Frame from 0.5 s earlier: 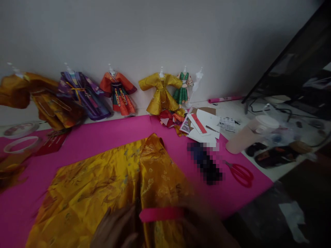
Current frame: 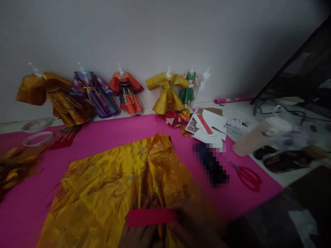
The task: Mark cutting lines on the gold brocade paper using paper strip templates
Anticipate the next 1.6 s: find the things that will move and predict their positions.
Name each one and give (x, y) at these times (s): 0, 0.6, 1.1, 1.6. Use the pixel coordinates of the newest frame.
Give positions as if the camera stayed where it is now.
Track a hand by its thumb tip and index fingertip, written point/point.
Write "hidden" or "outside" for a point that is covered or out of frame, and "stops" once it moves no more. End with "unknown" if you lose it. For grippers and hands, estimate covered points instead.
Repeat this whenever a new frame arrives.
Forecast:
red paper strip template: (151, 217) (157, 198) (157, 195) (156, 194)
gold brocade fabric sheet: (129, 193) (127, 196) (129, 187) (130, 181)
left hand: (153, 234)/(162, 212) (131, 225)/(138, 217) (148, 207)/(153, 207) (148, 204)/(154, 204)
right hand: (169, 223)/(166, 211) (171, 205)/(166, 202) (171, 204)/(167, 196) (170, 203)/(166, 194)

